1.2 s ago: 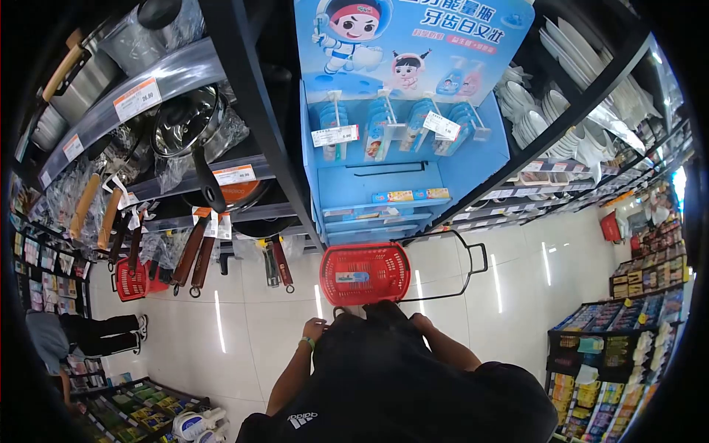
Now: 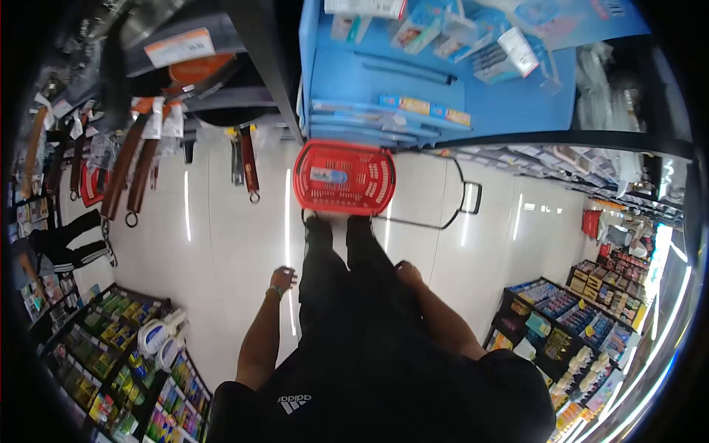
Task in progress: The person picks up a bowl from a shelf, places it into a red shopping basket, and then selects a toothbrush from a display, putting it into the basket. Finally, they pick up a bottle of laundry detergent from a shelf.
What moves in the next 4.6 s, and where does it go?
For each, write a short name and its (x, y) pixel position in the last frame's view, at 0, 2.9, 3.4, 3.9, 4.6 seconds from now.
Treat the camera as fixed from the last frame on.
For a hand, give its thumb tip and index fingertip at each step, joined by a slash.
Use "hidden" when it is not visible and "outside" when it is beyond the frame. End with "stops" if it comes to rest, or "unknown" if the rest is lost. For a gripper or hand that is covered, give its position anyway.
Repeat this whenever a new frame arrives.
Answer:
children's toothbrush in blue pack: (328, 175) hidden hidden hidden (341, 191)

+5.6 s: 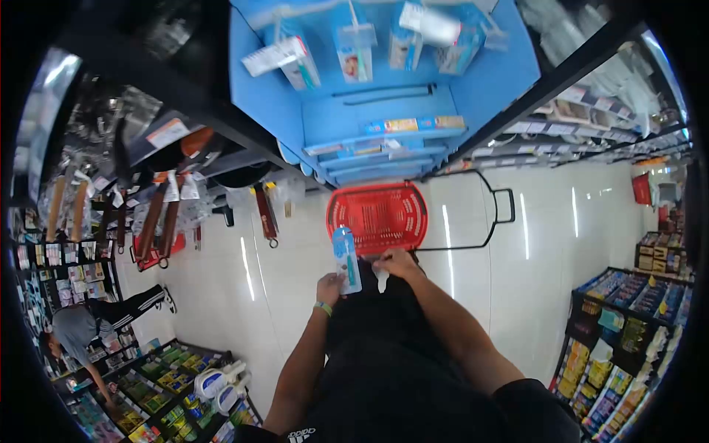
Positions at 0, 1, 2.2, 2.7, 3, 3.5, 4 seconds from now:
children's toothbrush in blue pack: (346, 260) (316, 207) (287, 88) (289, 86) (294, 87) (298, 73) (298, 73)
left hand: (343, 274)/(342, 277) (319, 233)/(320, 230) (291, 112)/(288, 109) (293, 108)/(292, 105) (298, 106)/(293, 104) (306, 132)/(291, 129) (316, 294)/(316, 291)
right hand: (376, 265)/(381, 263) (340, 231)/(339, 231) (343, 142)/(337, 138) (358, 148)/(354, 147) (368, 165)/(365, 164) (389, 198)/(387, 196) (422, 278)/(422, 276)

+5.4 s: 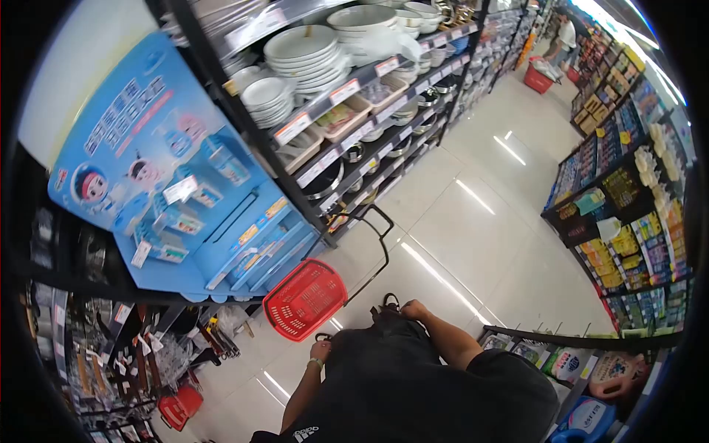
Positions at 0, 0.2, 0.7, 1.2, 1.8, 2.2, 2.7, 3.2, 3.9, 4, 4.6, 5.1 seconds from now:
red shopping basket: (305, 299) (305, 299) (305, 299) (305, 299) (305, 299) (304, 300) (329, 303) (391, 318) (393, 356) (391, 358) (396, 362) (417, 365)
left hand: (330, 343)/(331, 344) (348, 324)/(348, 324) (342, 298)/(341, 301) (339, 308)/(341, 310) (442, 306)/(440, 312) (482, 286)/(479, 290) (510, 276)/(508, 275) (518, 263)/(518, 263) (510, 257)/(510, 257) (509, 257)/(509, 256) (502, 248)/(500, 248) (517, 265)/(514, 267)
right hand: (401, 312)/(403, 311) (419, 309)/(423, 310) (416, 293)/(419, 295) (405, 240)/(407, 241) (388, 217)/(388, 210) (378, 225)/(379, 225) (397, 235)/(396, 236) (442, 231)/(444, 233) (459, 271)/(459, 270) (455, 268)/(455, 267) (421, 251)/(422, 249) (465, 268)/(466, 269)

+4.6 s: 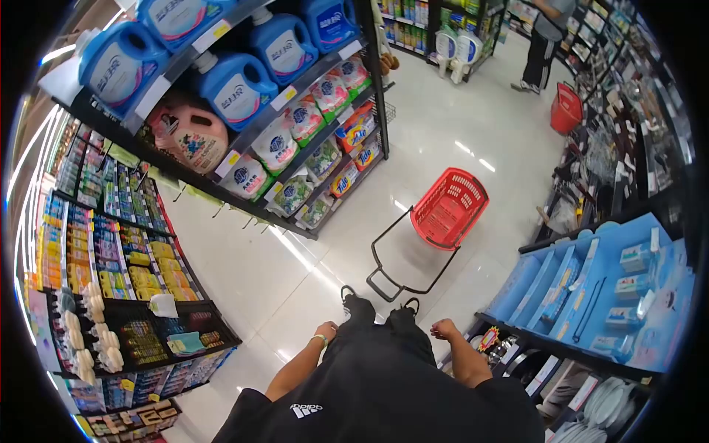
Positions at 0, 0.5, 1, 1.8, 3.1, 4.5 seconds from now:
red shopping basket: (449, 208) (431, 206) (410, 198) (417, 170) (401, 84) (401, 84)
left hand: (337, 330)/(338, 329) (315, 309)/(317, 307) (285, 301)/(287, 304) (286, 231)/(288, 233) (326, 164)/(329, 167) (318, 48)/(320, 43)
right hand: (432, 325)/(430, 327) (383, 310)/(381, 309) (360, 289)/(358, 289) (351, 215)/(351, 218) (347, 20)/(346, 19) outside

